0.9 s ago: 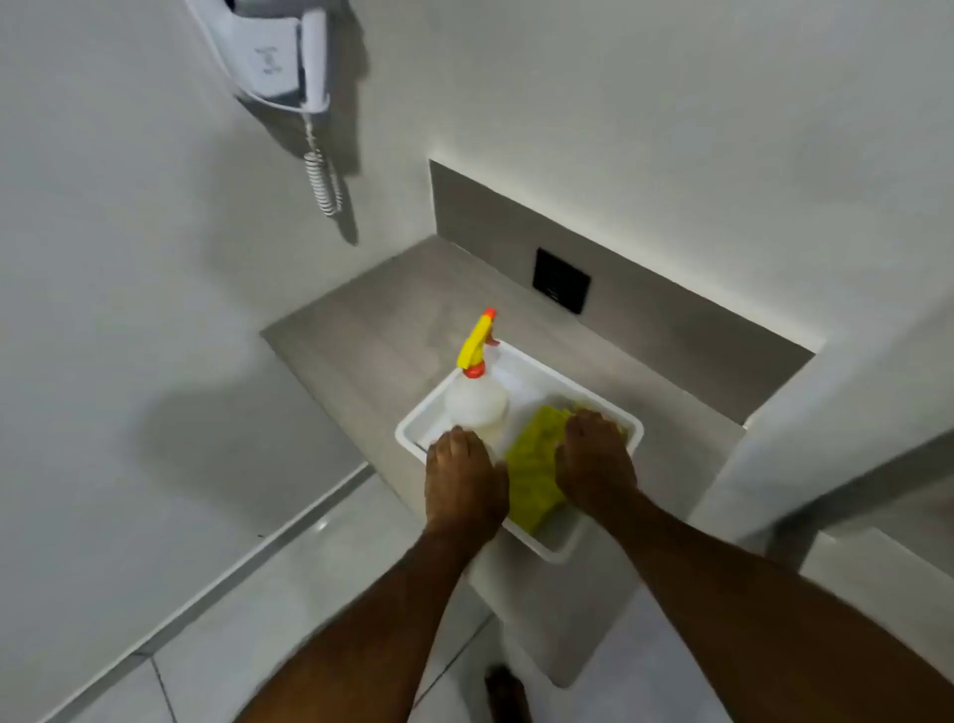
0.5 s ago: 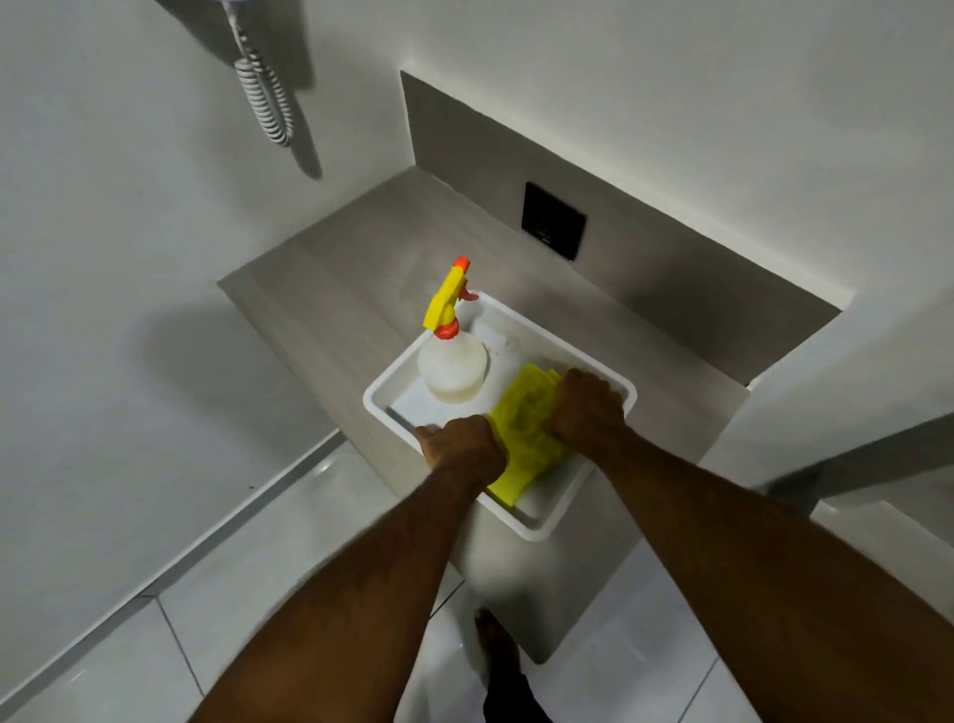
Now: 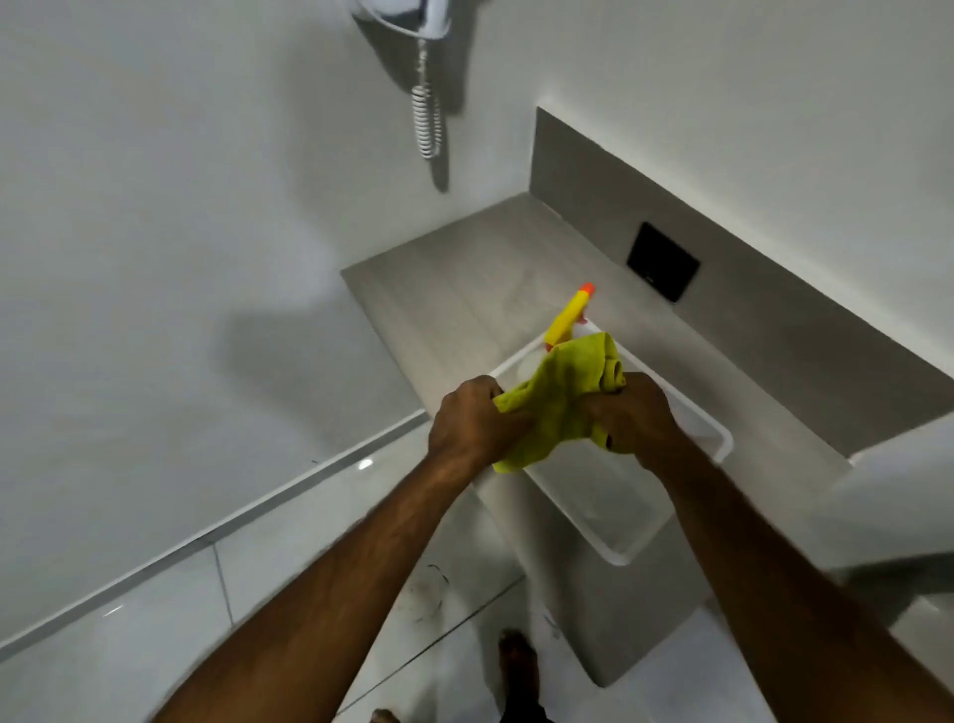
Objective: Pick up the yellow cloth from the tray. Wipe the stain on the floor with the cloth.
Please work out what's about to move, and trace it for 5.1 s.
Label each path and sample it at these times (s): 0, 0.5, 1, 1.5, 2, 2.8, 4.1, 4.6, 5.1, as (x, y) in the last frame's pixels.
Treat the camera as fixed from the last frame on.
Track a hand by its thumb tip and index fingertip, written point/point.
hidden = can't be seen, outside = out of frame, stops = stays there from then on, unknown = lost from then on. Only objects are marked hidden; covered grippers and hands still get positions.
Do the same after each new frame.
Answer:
yellow cloth: (559, 398) (242, 449) (347, 530) (431, 599) (442, 589) (444, 566) (417, 568) (428, 552) (436, 580)
left hand: (532, 414)/(504, 417) (180, 488)/(172, 475) (313, 553)/(310, 551) (410, 626)/(405, 619) (384, 656)/(362, 608) (388, 658)/(351, 607) stops
right hand: (578, 401)/(589, 415) (281, 470)/(297, 434) (369, 531)/(378, 514) (449, 591)/(451, 582) (425, 597)/(439, 570) (431, 597)/(437, 570) (421, 593)/(409, 573) (427, 577)/(420, 552) (449, 603)/(432, 590)

